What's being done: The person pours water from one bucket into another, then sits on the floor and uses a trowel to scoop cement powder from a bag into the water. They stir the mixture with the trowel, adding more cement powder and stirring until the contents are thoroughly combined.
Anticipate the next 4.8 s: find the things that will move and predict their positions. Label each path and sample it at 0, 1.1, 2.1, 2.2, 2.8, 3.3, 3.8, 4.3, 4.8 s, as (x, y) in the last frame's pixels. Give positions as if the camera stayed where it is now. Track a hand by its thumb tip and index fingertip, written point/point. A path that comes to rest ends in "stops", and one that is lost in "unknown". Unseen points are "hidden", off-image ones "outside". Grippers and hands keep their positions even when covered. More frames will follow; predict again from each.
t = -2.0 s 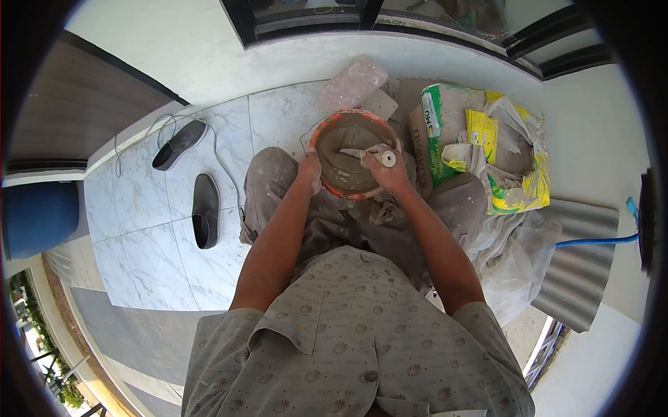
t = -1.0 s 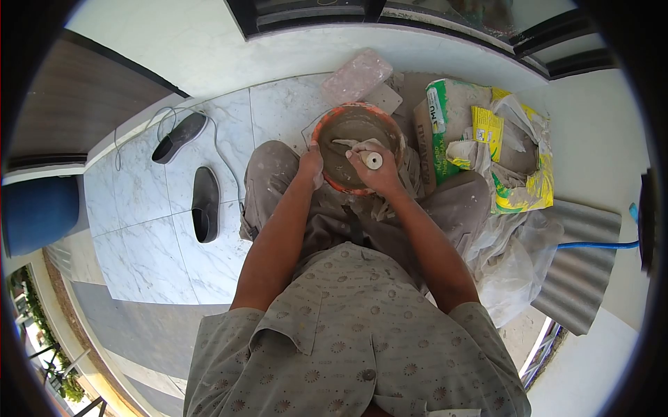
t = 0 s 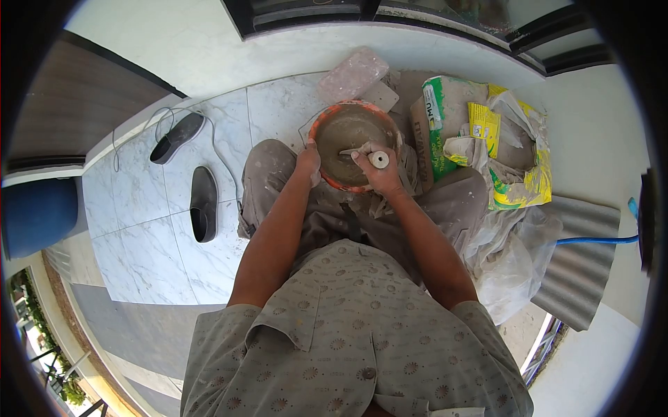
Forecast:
cement trowel with wooden handle: (362, 155) (379, 150) (377, 142) (372, 156) (372, 159) (366, 154) (371, 150) (373, 148) (365, 145)
right hand: (354, 154)/(361, 161) (377, 146)/(382, 154) (372, 144)/(381, 150) (364, 156)/(373, 161) (368, 157)/(377, 163) (360, 150)/(370, 154) (364, 146)/(372, 150) (368, 141)/(374, 148) (357, 141)/(365, 147)

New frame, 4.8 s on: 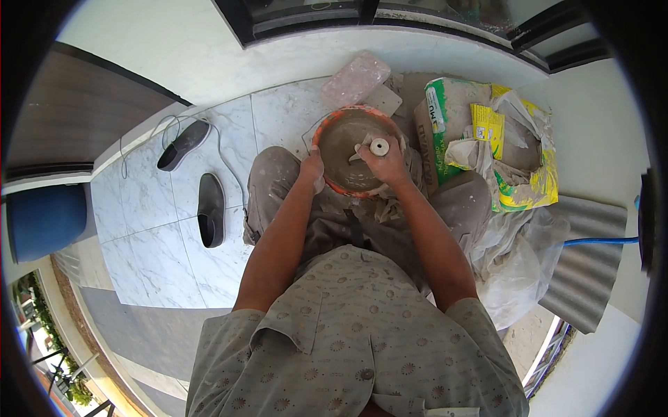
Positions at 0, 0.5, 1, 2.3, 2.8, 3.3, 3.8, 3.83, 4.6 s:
cement trowel with wooden handle: (366, 151) (368, 149) (375, 148) (367, 154) (367, 149) (372, 144) (379, 137) (380, 132) (377, 146)
right hand: (358, 148)/(367, 153) (363, 140)/(370, 146) (372, 136)/(377, 143) (362, 146)/(368, 152) (362, 141)/(369, 146) (369, 129)/(374, 136) (378, 120)/(384, 129) (378, 120)/(384, 128) (379, 127)/(384, 134)

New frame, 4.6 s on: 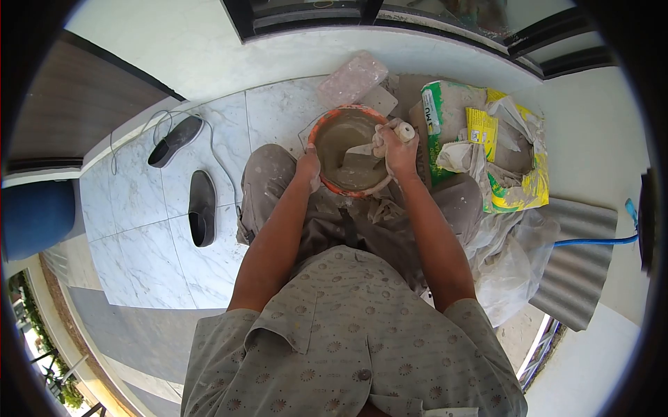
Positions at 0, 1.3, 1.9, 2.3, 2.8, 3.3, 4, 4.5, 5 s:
cement trowel with wooden handle: (377, 146) (376, 150) (386, 131) (379, 139) (373, 134) (365, 132) (379, 145) (388, 140) (389, 138)
right hand: (379, 127)/(384, 134) (379, 130)/(385, 137) (402, 107)/(406, 116) (384, 119)/(389, 126) (372, 119)/(378, 128) (363, 122)/(369, 132) (378, 123)/(385, 131) (394, 118)/(401, 127) (392, 124)/(397, 132)

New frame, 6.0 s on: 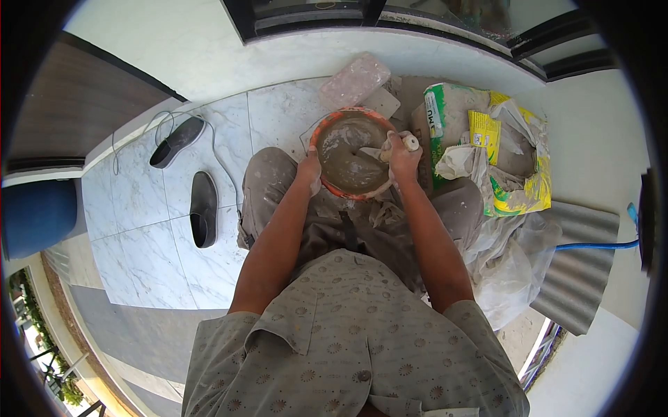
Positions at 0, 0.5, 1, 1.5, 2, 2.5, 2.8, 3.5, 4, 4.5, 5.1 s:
cement trowel with wooden handle: (386, 153) (386, 159) (389, 153) (396, 149) (400, 143) (398, 135) (387, 153) (395, 131) (376, 150) (366, 125) (379, 135)
right hand: (393, 129)/(397, 137) (398, 136)/(402, 141) (404, 130)/(408, 131) (416, 126)/(421, 130) (424, 122)/(425, 127) (419, 114)/(423, 121) (402, 130)/(406, 135) (417, 112)/(420, 118) (377, 134)/(383, 139) (360, 125)/(366, 129) (379, 116)/(385, 124)

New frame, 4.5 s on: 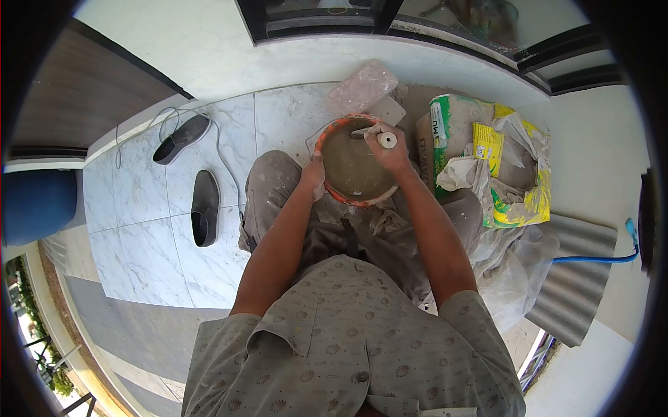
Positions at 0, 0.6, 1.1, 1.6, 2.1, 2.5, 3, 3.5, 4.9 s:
cement trowel with wooden handle: (373, 133) (386, 144) (393, 145) (401, 135) (386, 163) (391, 149) (388, 188) (404, 198) (545, 195)
right hand: (367, 133)/(373, 138) (387, 125)/(393, 134) (395, 133)/(397, 139) (416, 115)/(421, 121) (391, 146)/(395, 152) (399, 133)/(393, 144) (399, 205)/(401, 190) (428, 229)/(423, 208) (540, 213)/(545, 213)

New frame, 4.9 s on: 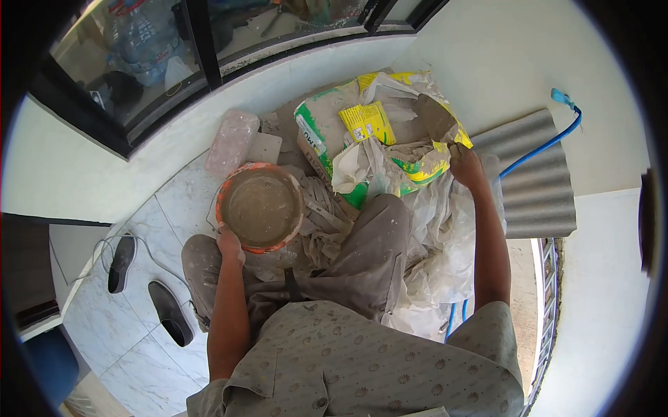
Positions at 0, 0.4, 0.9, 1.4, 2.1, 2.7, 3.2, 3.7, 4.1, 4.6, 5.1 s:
cement trowel with wooden handle: (445, 131) (422, 144) (426, 123) (405, 127) (416, 135) (395, 146) (282, 219) (280, 224) (286, 216) (289, 200) (281, 197)
right hand: (449, 150)/(455, 147) (419, 142)/(417, 146) (419, 132)/(423, 135) (399, 131)/(405, 133) (413, 145)/(414, 140) (402, 182)/(405, 162) (298, 246)/(298, 223) (301, 247)/(300, 224) (310, 245)/(299, 222) (320, 236)/(310, 207) (301, 233)/(293, 205)

